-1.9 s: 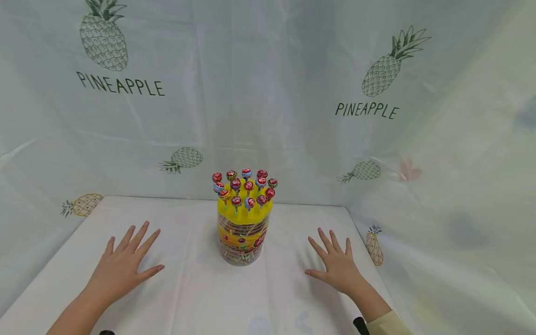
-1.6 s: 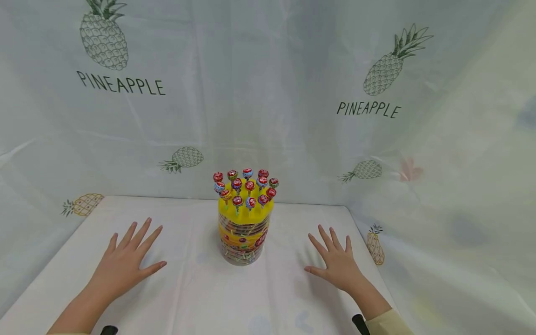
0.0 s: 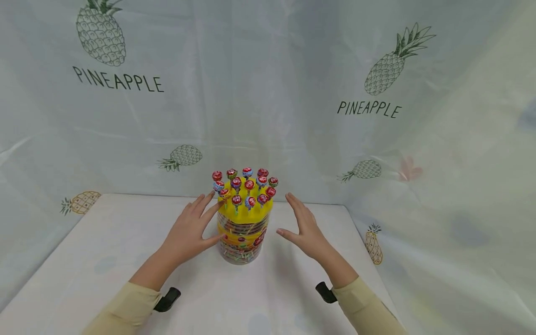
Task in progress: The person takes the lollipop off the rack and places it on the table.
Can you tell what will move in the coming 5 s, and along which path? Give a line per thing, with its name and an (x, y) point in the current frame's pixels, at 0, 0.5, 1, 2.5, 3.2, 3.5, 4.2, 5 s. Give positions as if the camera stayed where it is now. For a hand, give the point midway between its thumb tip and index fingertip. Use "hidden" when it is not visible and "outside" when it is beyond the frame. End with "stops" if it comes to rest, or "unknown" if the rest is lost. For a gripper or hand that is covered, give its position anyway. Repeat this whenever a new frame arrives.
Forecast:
green lollipop with orange stick: (273, 181) (273, 181) (274, 182) (284, 195) (280, 227) (280, 236) (276, 250) (272, 250)
left hand: (221, 221) (232, 211) (236, 202) stops
right hand: (282, 213) (281, 199) (278, 187) (289, 195) (282, 227) (281, 237) (277, 250) (272, 251)

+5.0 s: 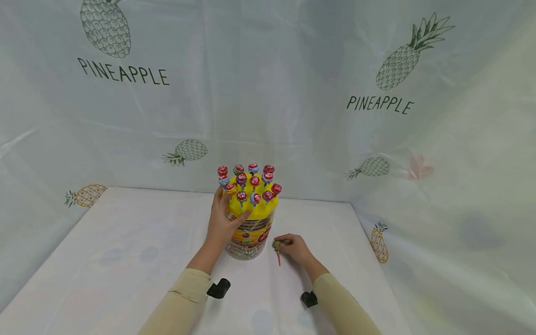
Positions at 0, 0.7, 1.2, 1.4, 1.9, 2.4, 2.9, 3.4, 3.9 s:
red lollipop with yellow stick: (276, 189) (276, 189) (276, 189) (276, 189) (276, 189) (276, 189) (276, 190) (278, 189) (289, 191)
right hand: (276, 247) (275, 247) (275, 246) (279, 237) (284, 212) (284, 193) (276, 189) (276, 190) (287, 193)

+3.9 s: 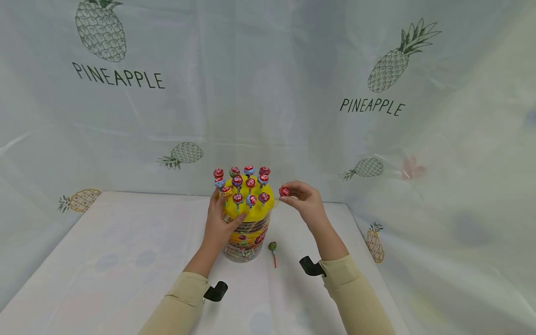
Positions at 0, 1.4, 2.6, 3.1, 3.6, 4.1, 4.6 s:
red lollipop with yellow stick: (285, 193) (283, 235) (282, 246) stops
right hand: (282, 194) (284, 234) (281, 247) (280, 247) (280, 246) (280, 247) (284, 233)

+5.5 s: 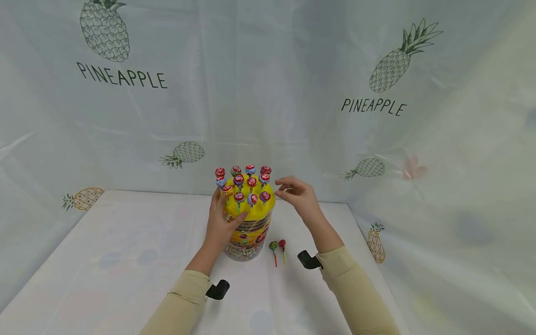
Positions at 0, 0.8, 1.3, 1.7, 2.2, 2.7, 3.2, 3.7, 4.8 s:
blue lollipop with green stick: (265, 178) (263, 178) (264, 177) (268, 174) (286, 177) (298, 195) (298, 215) (296, 229) (291, 242)
right hand: (277, 188) (264, 179) (265, 177) (269, 175) (287, 178) (299, 196) (300, 216) (297, 228) (291, 244)

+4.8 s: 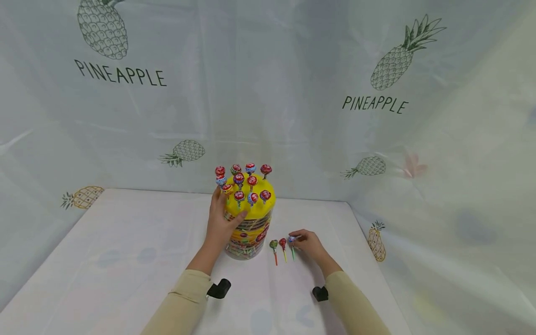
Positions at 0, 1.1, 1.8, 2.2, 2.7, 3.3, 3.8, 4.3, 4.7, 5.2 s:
purple lollipop with yellow stick: (265, 195) (265, 195) (265, 195) (265, 195) (265, 195) (266, 196) (270, 192) (282, 199) (289, 212) (295, 223)
right hand: (292, 243) (291, 243) (292, 223) (284, 208) (271, 201) (265, 196) (267, 192) (281, 201) (289, 215) (295, 224)

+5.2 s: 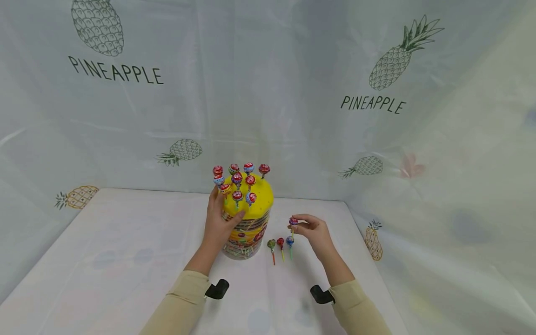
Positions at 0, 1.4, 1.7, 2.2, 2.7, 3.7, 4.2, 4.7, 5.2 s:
purple lollipop with yellow stick: (293, 222) (301, 241) stops
right hand: (293, 224) (301, 243) (300, 243) (300, 243) (294, 240) (292, 238) (292, 218) (279, 195) (270, 178)

